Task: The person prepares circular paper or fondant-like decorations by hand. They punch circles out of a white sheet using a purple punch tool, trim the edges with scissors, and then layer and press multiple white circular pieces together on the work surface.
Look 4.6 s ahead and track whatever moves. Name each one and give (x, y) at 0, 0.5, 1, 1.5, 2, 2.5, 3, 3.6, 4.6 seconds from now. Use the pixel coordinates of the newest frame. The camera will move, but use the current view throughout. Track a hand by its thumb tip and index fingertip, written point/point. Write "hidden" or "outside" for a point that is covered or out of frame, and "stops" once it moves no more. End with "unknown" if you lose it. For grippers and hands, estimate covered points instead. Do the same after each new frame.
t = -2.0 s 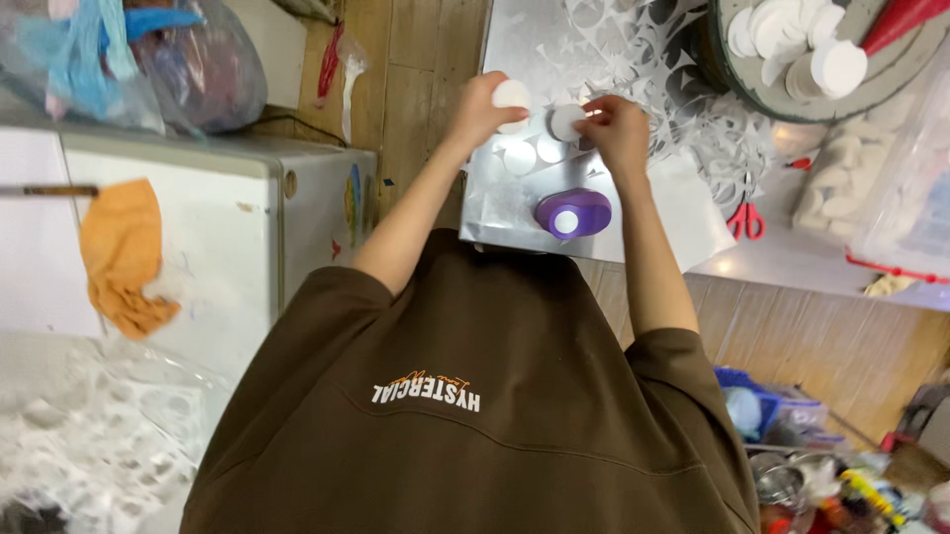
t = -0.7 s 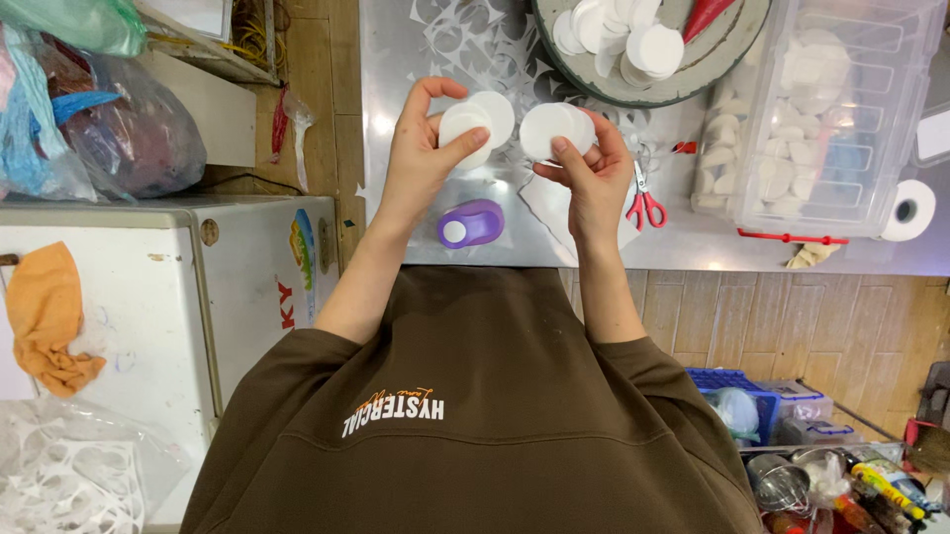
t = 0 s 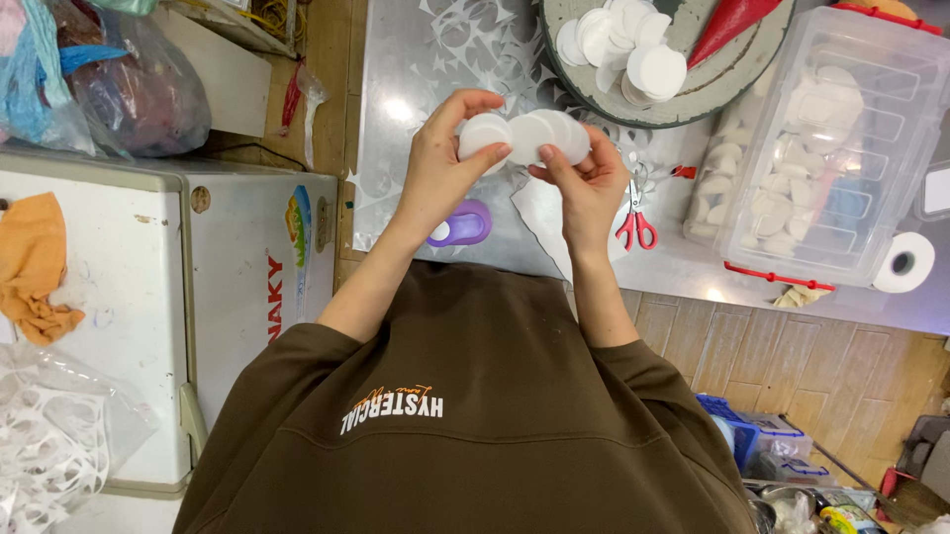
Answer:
bunch of white paper circles: (487, 138) (504, 125) (525, 140) hidden hidden hidden hidden hidden hidden
bunch of white paper circles: (551, 138) (591, 140) (564, 159) (558, 153) (556, 148) (551, 150) (547, 147) (548, 152) (569, 158)
left hand: (507, 147)/(498, 106) (493, 130)/(491, 89) (508, 160)/(538, 121) (512, 156)/(510, 127) (456, 117)/(456, 110) (514, 164)/(525, 142) (504, 166)/(501, 157) (476, 153)/(469, 113) (527, 140)/(518, 128)
right hand: (551, 148)/(564, 126) (593, 147)/(606, 131) (567, 162)/(579, 144) (569, 163)/(571, 145) (567, 164)/(570, 146) (560, 164)/(561, 145) (558, 160)/(561, 143) (560, 163)/(563, 147) (572, 167)/(584, 157)

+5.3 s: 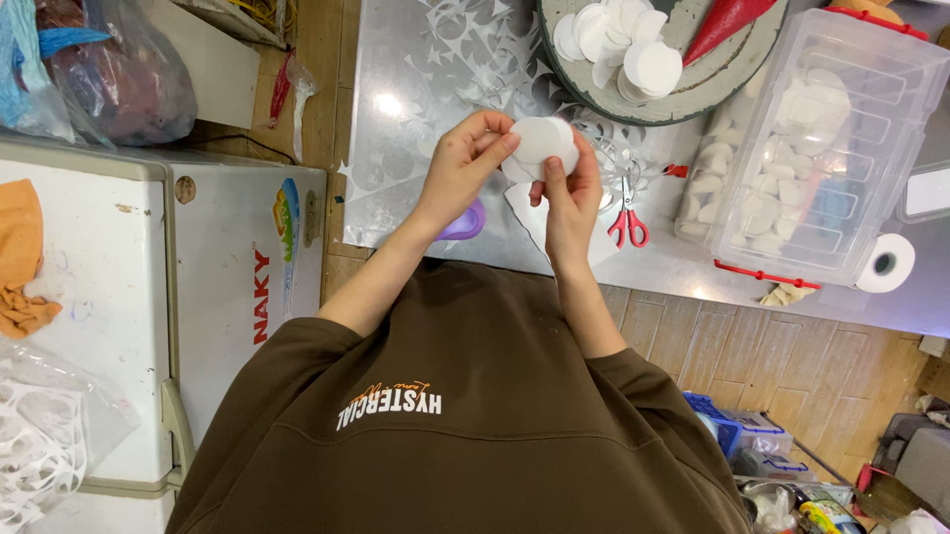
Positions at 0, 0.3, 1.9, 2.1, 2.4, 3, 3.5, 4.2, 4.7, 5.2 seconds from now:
bunch of white paper circles: (542, 148) (544, 151) outside outside outside hidden hidden hidden hidden hidden
single white paper circle: hidden (518, 136) (467, 118) (506, 121) (594, 118) (611, 128) (599, 137) (625, 130) (619, 132) (640, 85)
left hand: (512, 137)/(515, 137) (494, 127)/(503, 128) (454, 111)/(459, 107) (492, 106)/(493, 99) (591, 98)/(598, 83) (614, 107)/(631, 82) (597, 118)/(614, 95) (602, 97)/(622, 73) (604, 86)/(618, 62) (627, 100)/(637, 36)
right hand: (554, 155)/(562, 128) (562, 151)/(552, 132) outside outside (649, 102)/(644, 75) (643, 129)/(646, 115) (622, 146)/(628, 134) (665, 132)/(673, 122) (648, 127)/(658, 86) (673, 83)/(708, 37)

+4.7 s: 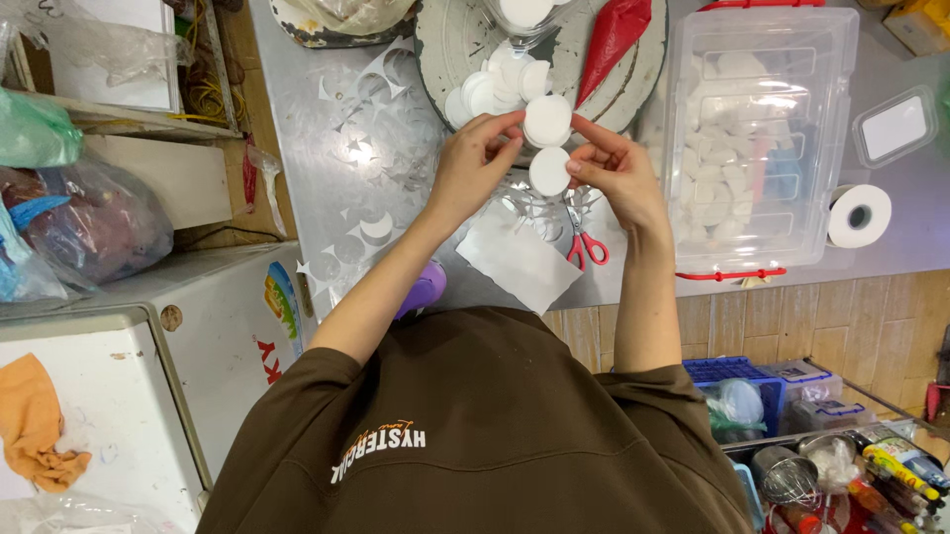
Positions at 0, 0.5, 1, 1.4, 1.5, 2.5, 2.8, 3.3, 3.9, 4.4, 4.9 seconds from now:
red-handled scissors: (582, 240) (582, 240) (582, 240) (582, 240) (582, 240) (582, 240) (582, 240) (582, 240) (581, 251) (598, 307) (423, 247)
single white paper circle: (551, 171) (555, 125) (552, 124) (550, 123) (549, 123) (542, 110) stops
white crescent paper scrap: (377, 228) (377, 228) (377, 228) (377, 228) (377, 228) (377, 228) hidden hidden hidden (365, 236) (385, 296)
left hand: (515, 143)/(522, 116) (538, 154)/(527, 97) (549, 161)/(545, 136) (551, 154)/(543, 133) (550, 153)/(543, 133) (534, 156)/(527, 134) (387, 185)/(382, 174) (354, 248)/(338, 229) (378, 228)/(362, 217) (387, 237)/(375, 227) (389, 270)/(395, 265)
right hand: (572, 166)/(574, 120) (581, 123)/(603, 68) (571, 122)/(561, 91) (560, 126)/(559, 98) (559, 126)/(560, 100) (605, 165)/(614, 141) (543, 250)/(558, 228) (526, 260)/(546, 241) (584, 262)/(597, 248) (606, 317)/(605, 292) (430, 257)/(435, 213)

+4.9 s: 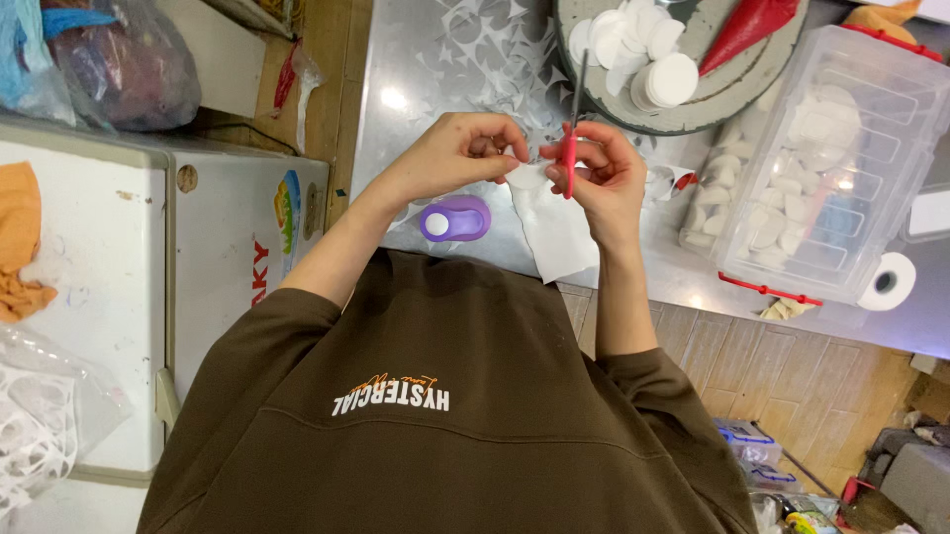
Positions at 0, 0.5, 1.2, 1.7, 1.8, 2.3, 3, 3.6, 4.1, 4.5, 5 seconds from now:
red-handled scissors: (570, 144) (586, 125) (532, 159) (598, 145) (599, 148) (531, 168) (521, 156) (517, 134) (572, 178) (650, 236) (631, 228)
white crescent paper scrap: (527, 175) (528, 133) (502, 78) (539, 120) (540, 121) (505, 78) (505, 77) (504, 86) (538, 69) (634, 17) hidden
left hand: (514, 164)/(520, 161) (514, 140)/(504, 111) (490, 80)/(486, 57) (525, 118)/(526, 89) (524, 121)/(527, 92) (493, 79)/(494, 46) (495, 79)/(497, 48) (494, 89)/(497, 60) (529, 69)/(533, 45) (626, 28)/(620, 4) (480, 240)/(496, 186)
right hand: (550, 168)/(571, 125) (549, 148)/(588, 123) (525, 185)/(527, 148) (549, 151)/(597, 126) (552, 151)/(599, 128) (516, 203)/(516, 154) (502, 181)/(505, 149) (496, 161)/(497, 122) (564, 198)/(591, 174) (648, 253)/(670, 233) (579, 227)/(604, 214)

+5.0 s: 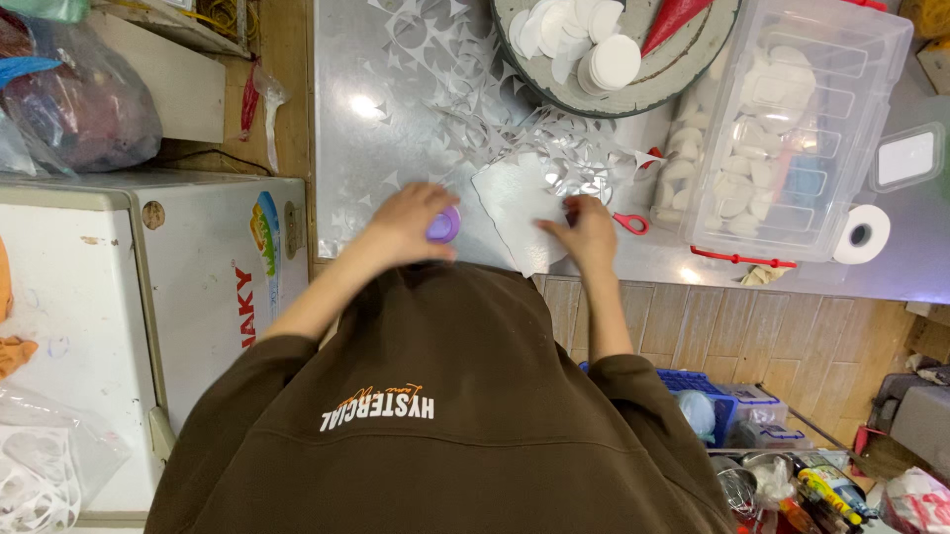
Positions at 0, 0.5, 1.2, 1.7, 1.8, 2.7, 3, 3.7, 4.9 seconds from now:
purple circle punch: (436, 224) (423, 174) (393, 184) (393, 184) (393, 184) (399, 164) (393, 182) (396, 188) (401, 196)
white paper sheet: (521, 209) (509, 212) (452, 256) (280, 385) (275, 397) (467, 249) (449, 209) (418, 221) (417, 188)
left hand: (446, 248)/(455, 192) (422, 206)/(440, 154) (444, 242)/(447, 221) (282, 287)/(297, 270) (278, 293)/(299, 279) (401, 182)/(390, 143) (396, 195)/(382, 167) (380, 138)/(381, 146) (390, 151)/(375, 136)
right hand: (547, 223)/(571, 207) (546, 224)/(559, 203) (482, 254)/(483, 232) (368, 328)/(369, 305) (357, 335)/(362, 313) (485, 235)/(491, 227) (470, 199)/(476, 192) (432, 218)/(440, 199) (443, 217)/(444, 212)

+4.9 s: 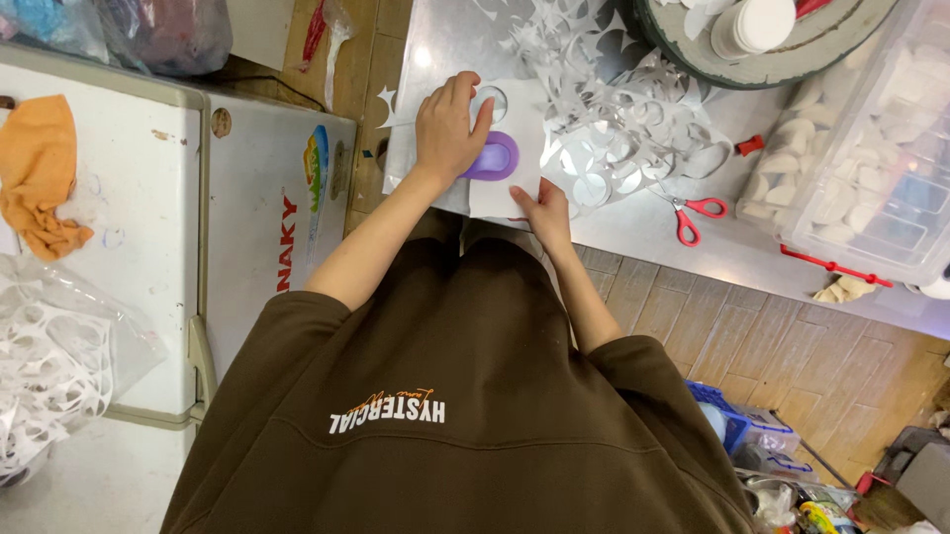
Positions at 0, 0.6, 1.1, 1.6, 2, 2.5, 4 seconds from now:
white paper sheet: (508, 150) (504, 154) (503, 160) (507, 122) (500, 112) (502, 108) (572, 151)
left hand: (488, 105)/(477, 86) (476, 101)/(468, 97) (464, 116)/(461, 124) (473, 117)/(466, 123) (471, 119)/(463, 129) (476, 117)/(468, 127) (568, 163)/(584, 143)
right hand: (515, 188)/(514, 184) (509, 195)/(510, 190) (509, 196)/(507, 193) (525, 188)/(524, 189) (525, 175)/(522, 172) (532, 167)/(530, 166) (578, 190)/(582, 178)

